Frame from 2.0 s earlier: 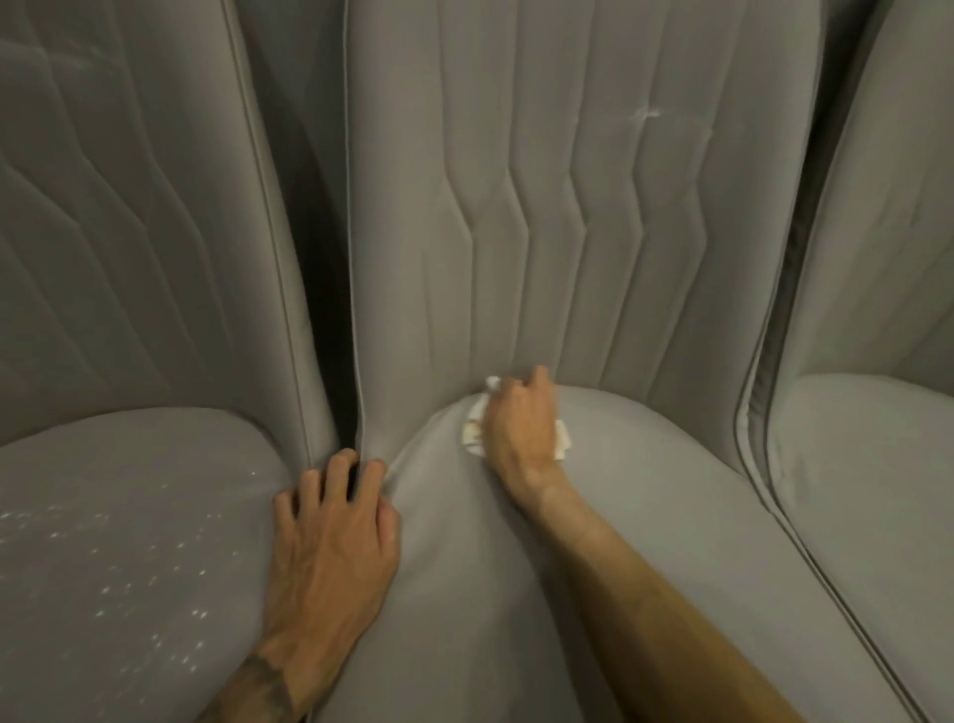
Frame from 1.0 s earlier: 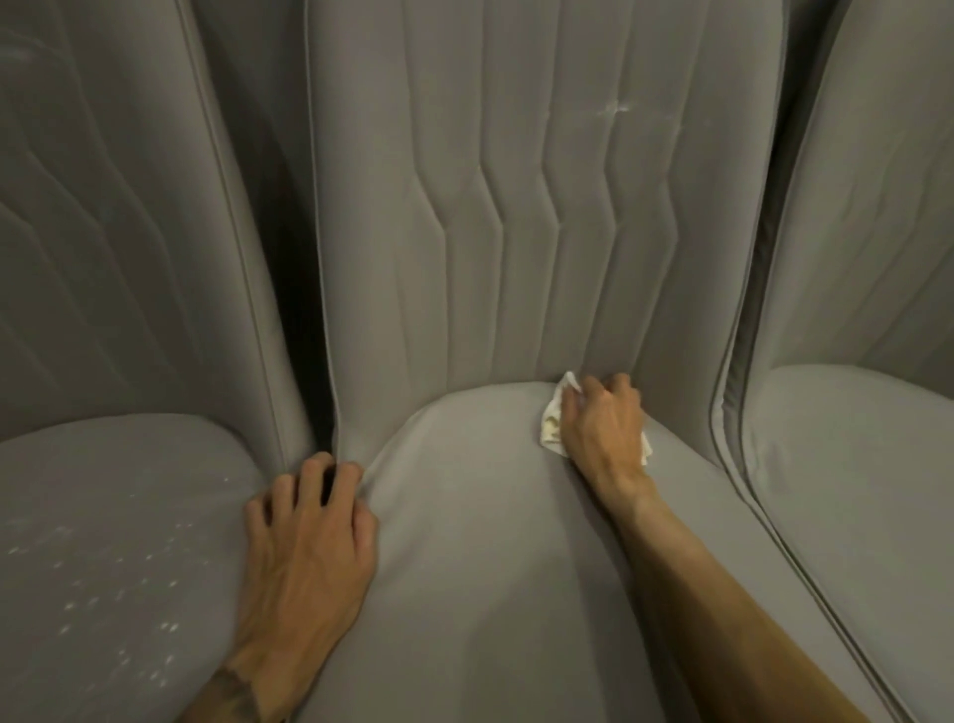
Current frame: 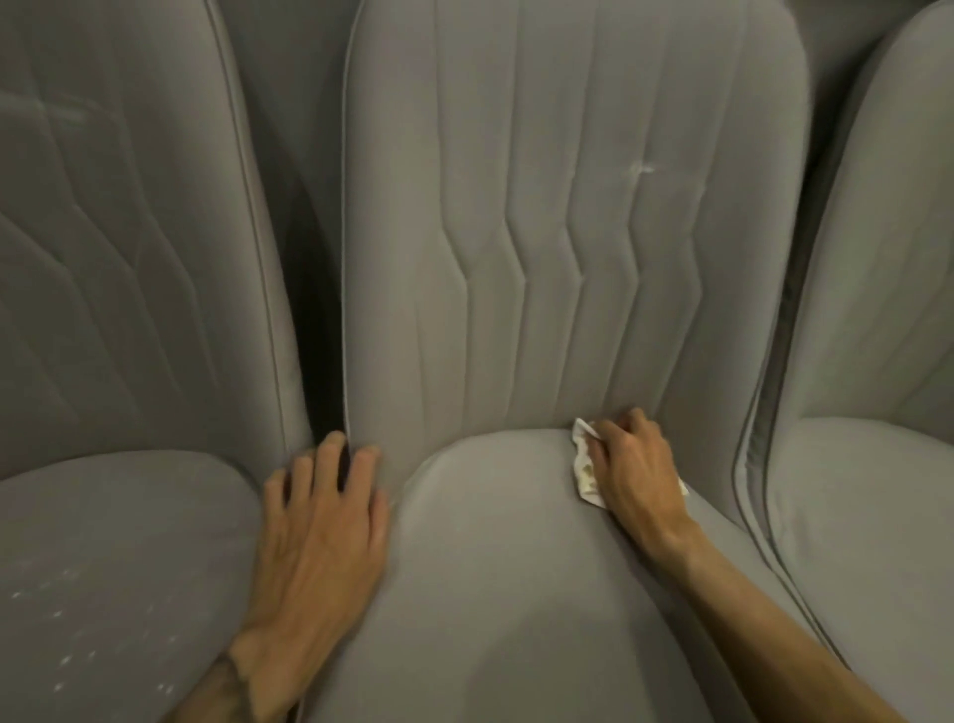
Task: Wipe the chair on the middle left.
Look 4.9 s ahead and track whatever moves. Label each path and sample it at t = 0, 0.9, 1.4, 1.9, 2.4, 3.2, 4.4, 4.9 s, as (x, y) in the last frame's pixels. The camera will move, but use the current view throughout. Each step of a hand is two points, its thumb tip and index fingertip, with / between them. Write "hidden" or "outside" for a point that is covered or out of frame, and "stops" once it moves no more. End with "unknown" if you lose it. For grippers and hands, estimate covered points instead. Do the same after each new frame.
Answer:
white cleaning cloth: (593, 465) (589, 291) (622, 225) (662, 124) (641, 123) (613, 115) (623, 124) (599, 232)
left hand: (372, 495)/(362, 462) (416, 204)/(372, 135) (409, 206)/(376, 130) (410, 208)/(375, 137) (410, 210)/(389, 133) stops
right hand: (592, 438)/(594, 436) (613, 262)/(607, 246) (626, 212)/(636, 176) (679, 92)/(691, 74) (666, 89)/(680, 71) (636, 76)/(649, 58) (649, 89)/(660, 74) (616, 208)/(627, 185)

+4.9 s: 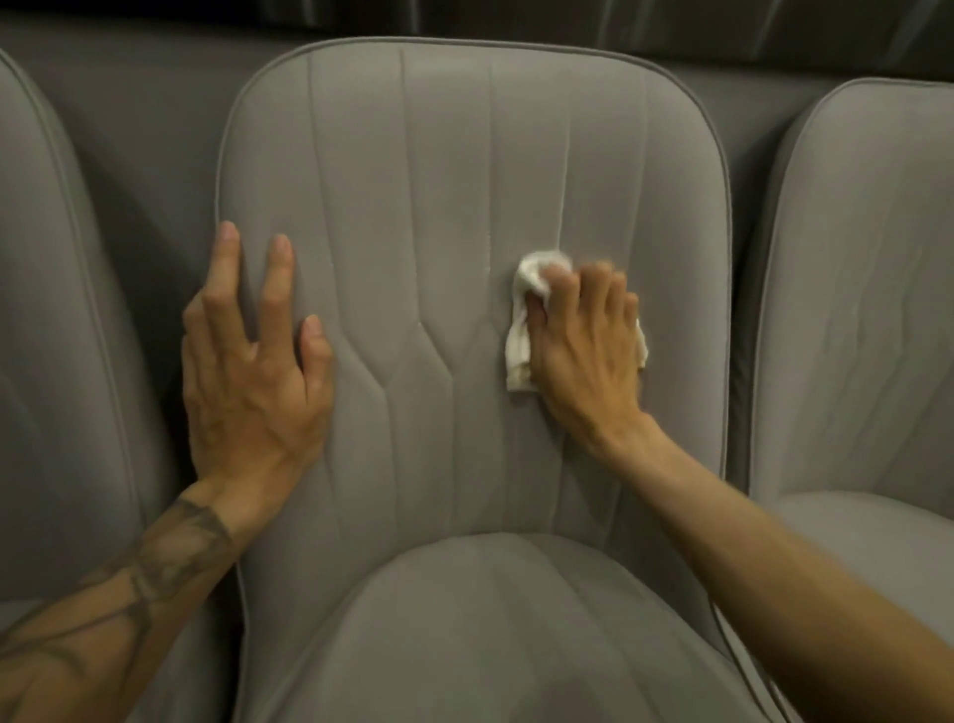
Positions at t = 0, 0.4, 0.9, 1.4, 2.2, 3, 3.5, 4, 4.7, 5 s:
white cleaning cloth: (526, 323) (536, 410) (517, 498) (493, 330) (474, 249) (386, 166) (328, 202) (361, 220) (373, 414) (365, 339)
left hand: (299, 316)/(266, 243) (298, 318)/(266, 243) (299, 318)/(266, 243) (296, 321)/(265, 245) (296, 320)/(265, 247) (293, 316)/(264, 244) (287, 319)/(263, 252) (281, 324)/(266, 260) (299, 326)/(267, 257) (297, 326)/(269, 259)
right hand: (541, 298)/(550, 274) (544, 395)/(545, 364) (526, 498)/(516, 471) (493, 305)/(496, 277) (468, 220)/(476, 195) (383, 113)/(398, 97) (330, 149)/(347, 138) (371, 175)/(390, 160) (374, 388)/(382, 360) (377, 306)/(391, 281)

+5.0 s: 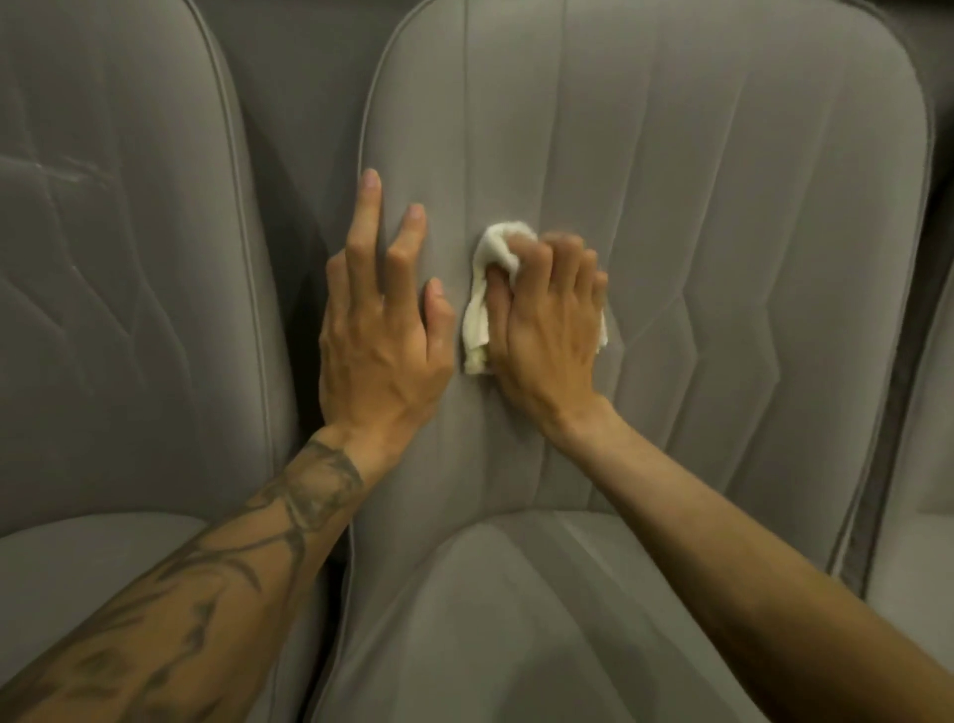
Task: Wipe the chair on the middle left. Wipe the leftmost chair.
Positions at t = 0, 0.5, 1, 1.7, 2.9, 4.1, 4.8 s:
white cleaning cloth: (486, 301) (452, 449) (428, 540) (386, 145) (371, 494) outside outside
left hand: (427, 282)/(409, 211) (424, 283)/(408, 216) (428, 282)/(413, 215) (377, 522)/(343, 441) (355, 683)/(354, 630) outside outside
right hand: (502, 268)/(518, 243) (458, 422)/(468, 400) (433, 503)/(440, 492) (384, 83)/(421, 76) (375, 471)/(388, 447) outside (171, 684)/(213, 675)

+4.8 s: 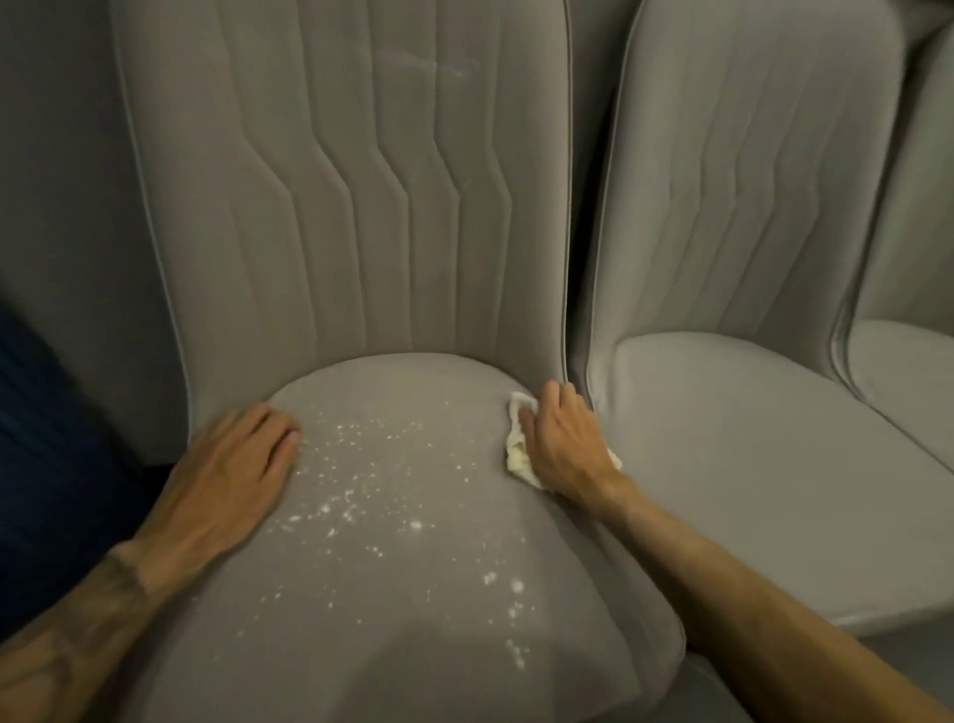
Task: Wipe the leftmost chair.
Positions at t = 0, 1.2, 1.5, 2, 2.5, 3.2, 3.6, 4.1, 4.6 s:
white cleaning cloth: (523, 441) (472, 404) (454, 409) (441, 393) (371, 425) (375, 403) (341, 403) (271, 463) (279, 439)
left hand: (287, 440)/(293, 451) (279, 442)/(285, 448) (280, 441)/(285, 448) (261, 439)/(267, 447) (204, 453)/(201, 469) (199, 450)/(191, 458) (207, 455)/(191, 455) (194, 456)/(187, 460) (183, 456)/(187, 457)
right hand: (528, 407)/(539, 407) (487, 375)/(501, 374) (456, 381)/(469, 380) (456, 363)/(470, 361) (380, 405)/(387, 404) (386, 370)/(397, 369) (346, 376)/(359, 371) (267, 431)/(287, 425) (269, 403)/(290, 396)

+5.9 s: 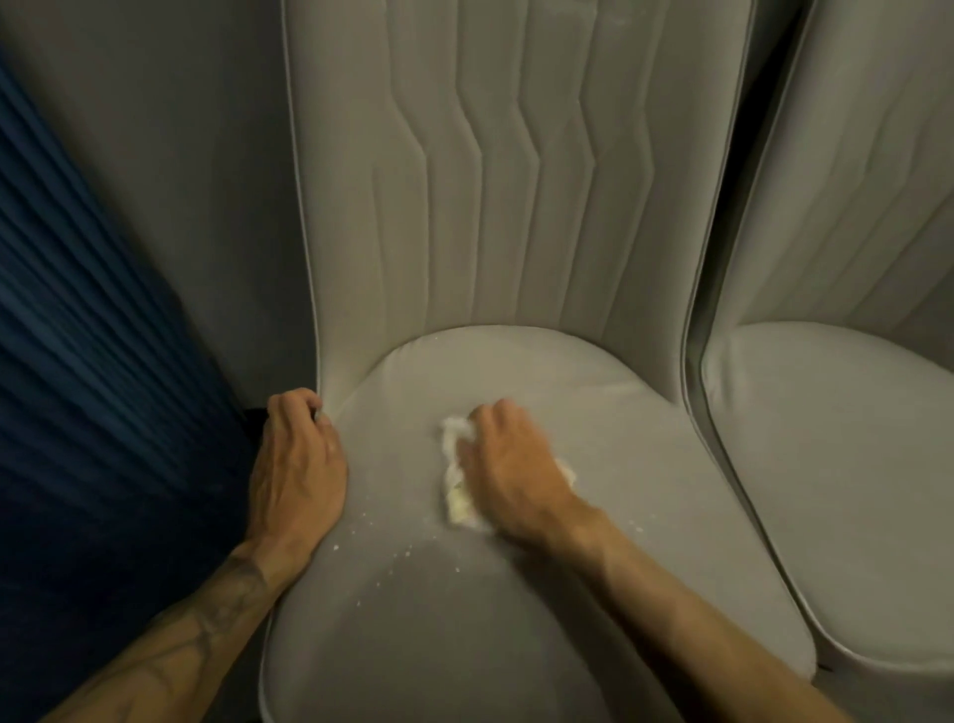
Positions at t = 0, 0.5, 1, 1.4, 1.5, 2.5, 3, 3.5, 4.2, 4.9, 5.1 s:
white cleaning cloth: (464, 474) (457, 526) (588, 484) (597, 513) (628, 495) (574, 594) (610, 603) (491, 657) (529, 563) (445, 419) (372, 488)
left hand: (321, 414)/(322, 415) (321, 415)/(321, 415) (323, 419)/(319, 415) (319, 423)/(317, 416) (319, 423)/(317, 416) (322, 425)/(317, 414) (323, 421)/(320, 412) (320, 425)/(318, 414) (335, 460)/(316, 418) (305, 514)/(302, 467) (303, 512)/(302, 467)
right hand: (467, 433)/(476, 436) (451, 484)/(464, 476) (590, 441)/(599, 439) (601, 472)/(608, 470) (641, 452)/(647, 452) (583, 540)/(591, 543) (640, 563)/(647, 575) (513, 619)/(519, 620) (545, 517)/(551, 517) (455, 382)/(469, 380) (369, 448)/(385, 445)

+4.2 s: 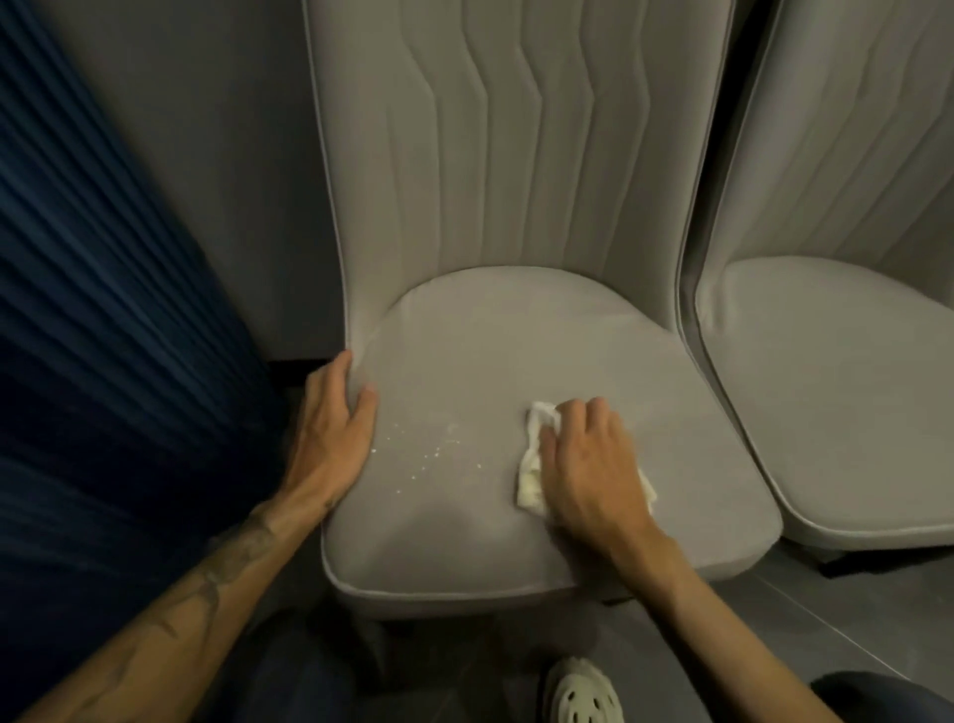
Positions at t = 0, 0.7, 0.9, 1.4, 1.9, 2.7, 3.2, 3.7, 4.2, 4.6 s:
white cleaning cloth: (538, 462) (460, 351) (399, 408) (372, 429) (364, 412) (394, 473) (401, 548) (468, 524) (452, 551) (403, 549)
left hand: (366, 383)/(345, 351) (346, 425)/(338, 390) (344, 424)/(337, 390) (336, 421)/(337, 395) (320, 427)/(333, 398) (357, 381)/(349, 354) (380, 367)/(371, 363) stops
right hand: (551, 422)/(556, 426) (468, 316)/(480, 316) (395, 372)/(408, 372) (361, 391)/(374, 387) (353, 376)/(367, 368) (383, 435)/(401, 430) (391, 502)/(410, 501) (472, 482)/(485, 481) (467, 511)/(479, 513) (419, 519)/(430, 516)

